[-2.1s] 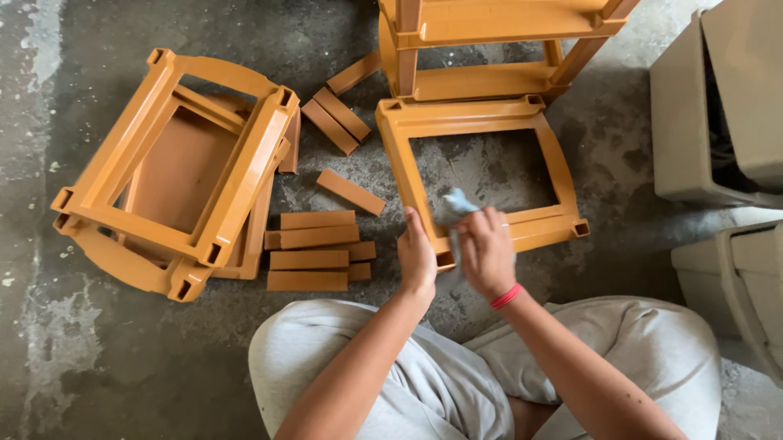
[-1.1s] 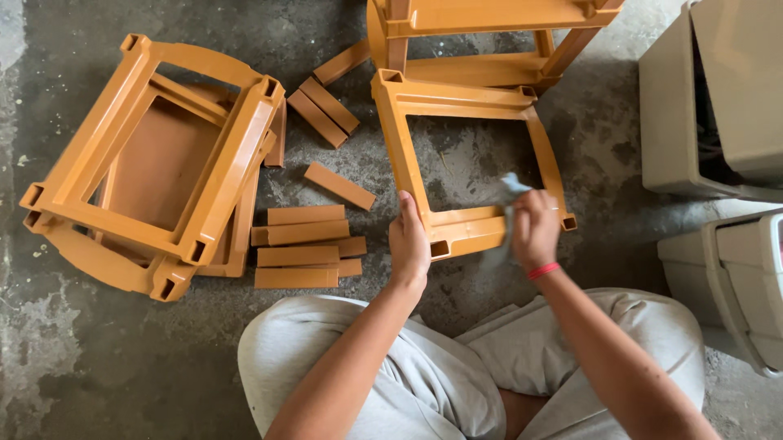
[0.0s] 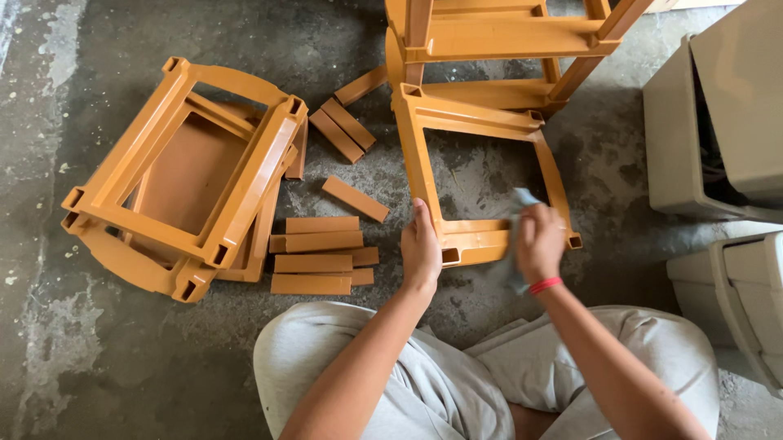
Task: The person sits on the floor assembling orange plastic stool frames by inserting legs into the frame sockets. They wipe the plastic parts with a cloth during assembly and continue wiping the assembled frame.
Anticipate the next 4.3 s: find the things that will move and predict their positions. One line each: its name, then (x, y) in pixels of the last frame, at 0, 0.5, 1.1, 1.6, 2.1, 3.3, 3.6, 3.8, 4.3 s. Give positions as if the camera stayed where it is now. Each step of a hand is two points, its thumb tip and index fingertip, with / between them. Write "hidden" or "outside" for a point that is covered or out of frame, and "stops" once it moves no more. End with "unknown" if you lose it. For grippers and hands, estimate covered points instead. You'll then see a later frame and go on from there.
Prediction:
light blue cloth: (520, 227) (485, 219) (451, 213) (547, 232) (493, 221) (545, 235) (522, 232) (489, 219) (540, 234)
right hand: (526, 216)/(522, 215) (492, 229)/(490, 226) (464, 237)/(461, 234) (562, 216)/(558, 215) (506, 228)/(503, 227) (562, 213)/(560, 215) (535, 216)/(534, 215) (499, 226)/(500, 226) (552, 212)/(550, 211)

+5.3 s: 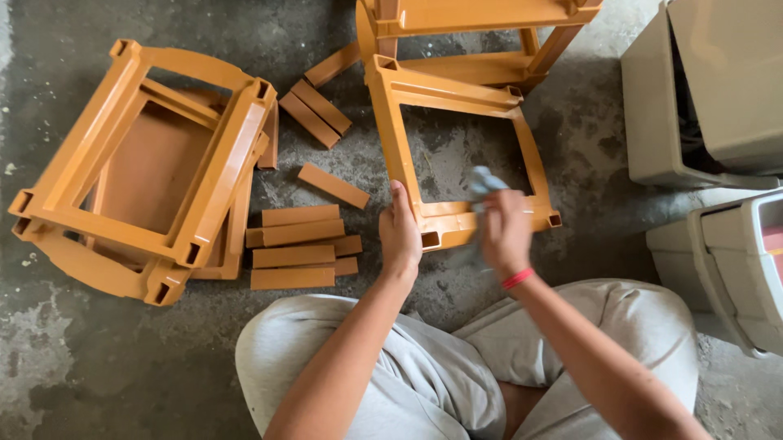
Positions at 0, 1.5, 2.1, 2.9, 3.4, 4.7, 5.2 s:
light blue cloth: (485, 200) (520, 211) (408, 212) (454, 213) (434, 198) (436, 193) (502, 208)
left hand: (392, 186)/(421, 211) (396, 178)/(416, 212) (390, 189)/(425, 207) (384, 184)/(426, 199) (384, 193)/(410, 198) (392, 192)/(421, 210) (389, 190)/(419, 206)
right hand: (492, 207)/(490, 205) (534, 187)/(532, 188) (417, 197)/(412, 202) (467, 226)/(457, 216) (444, 215)/(442, 213) (451, 215)/(450, 211) (512, 192)/(511, 194)

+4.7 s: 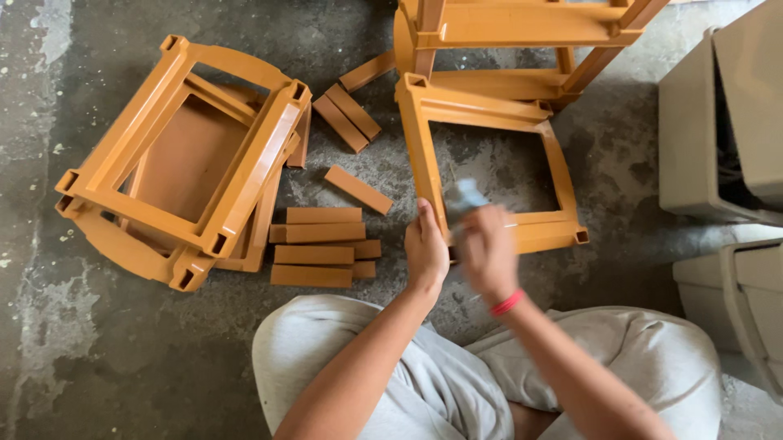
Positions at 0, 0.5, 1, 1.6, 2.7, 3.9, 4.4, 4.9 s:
light blue cloth: (465, 205) (529, 225) (468, 203) (478, 208) (488, 210) (531, 212) (509, 208) (474, 204)
right hand: (479, 228)/(477, 224) (541, 210)/(540, 213) (476, 224)/(476, 224) (486, 224)/(485, 221) (493, 222)/(492, 223) (535, 212)/(532, 215) (515, 216)/(515, 216) (483, 222)/(482, 220)

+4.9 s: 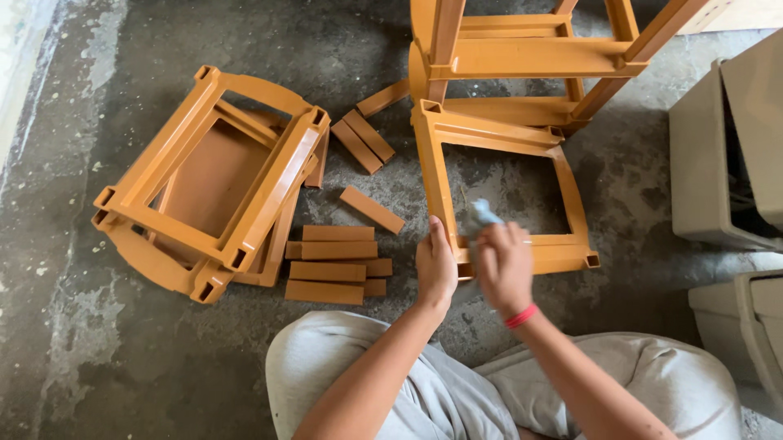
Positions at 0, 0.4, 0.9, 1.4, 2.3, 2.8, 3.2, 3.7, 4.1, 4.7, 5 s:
light blue cloth: (482, 226) (531, 239) (485, 225) (560, 253) (572, 255) (514, 235) (572, 257) (538, 240) (530, 241) (551, 251) (469, 250)
right hand: (491, 244)/(490, 241) (540, 237)/(538, 238) (493, 245)/(493, 244) (576, 235)/(572, 235) (593, 230)/(590, 231) (524, 243)/(523, 243) (597, 233)/(594, 232) (544, 247)/(542, 244) (543, 241)/(536, 239) (568, 235)/(566, 233) (481, 245)/(480, 247)

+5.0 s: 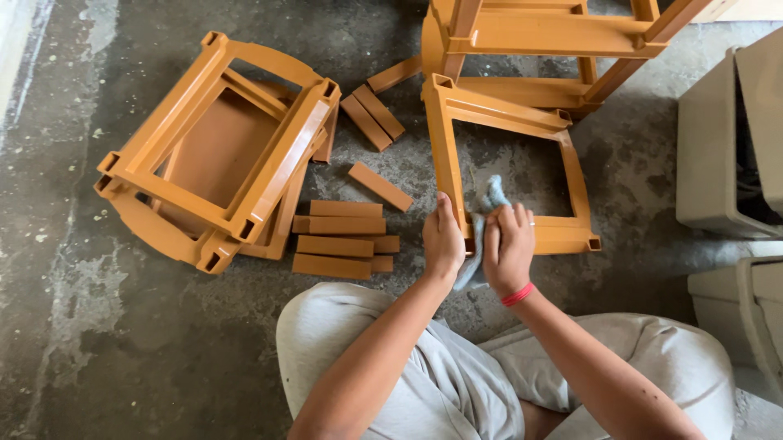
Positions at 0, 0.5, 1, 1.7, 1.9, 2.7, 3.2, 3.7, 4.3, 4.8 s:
light blue cloth: (482, 226) (467, 200) (478, 214) (473, 224) (492, 228) (490, 229) (540, 231) (509, 227) (472, 228) (530, 226)
left hand: (441, 194)/(464, 216) (431, 195)/(462, 202) (421, 190)/(455, 196) (443, 195)/(468, 216) (443, 197)/(467, 213) (445, 194)/(468, 217) (447, 191)/(467, 223) (439, 194)/(462, 211) stops
right hand: (495, 221)/(493, 223) (456, 198)/(453, 181) (484, 244)/(473, 224) (478, 219)/(475, 211) (500, 212)/(500, 219) (499, 216)/(499, 217) (556, 212)/(554, 213) (521, 216)/(522, 221) (485, 218)/(484, 217) (545, 218)/(544, 220)

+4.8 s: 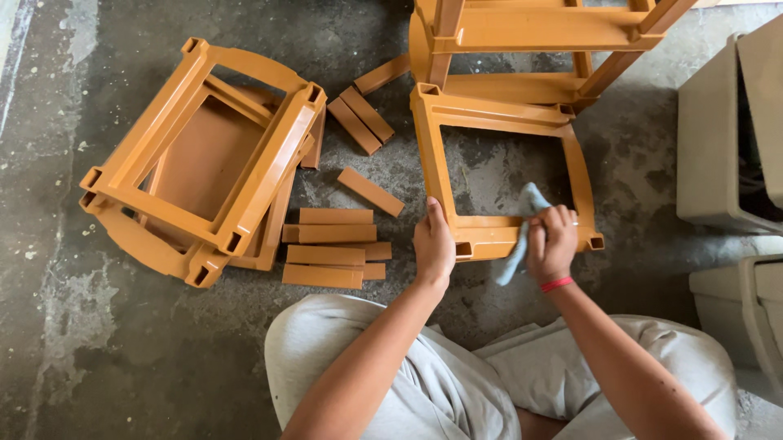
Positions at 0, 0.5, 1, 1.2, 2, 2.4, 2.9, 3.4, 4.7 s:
light blue cloth: (524, 231) (469, 238) (557, 230) (533, 231) (573, 233) (516, 226) (576, 244) (526, 227) (499, 233)
right hand: (539, 223)/(538, 224) (482, 230)/(479, 230) (570, 217)/(566, 217) (548, 217)/(544, 215) (604, 213)/(601, 216) (531, 229)/(527, 222) (609, 221)/(609, 220) (540, 229)/(536, 217) (512, 230)/(508, 226)

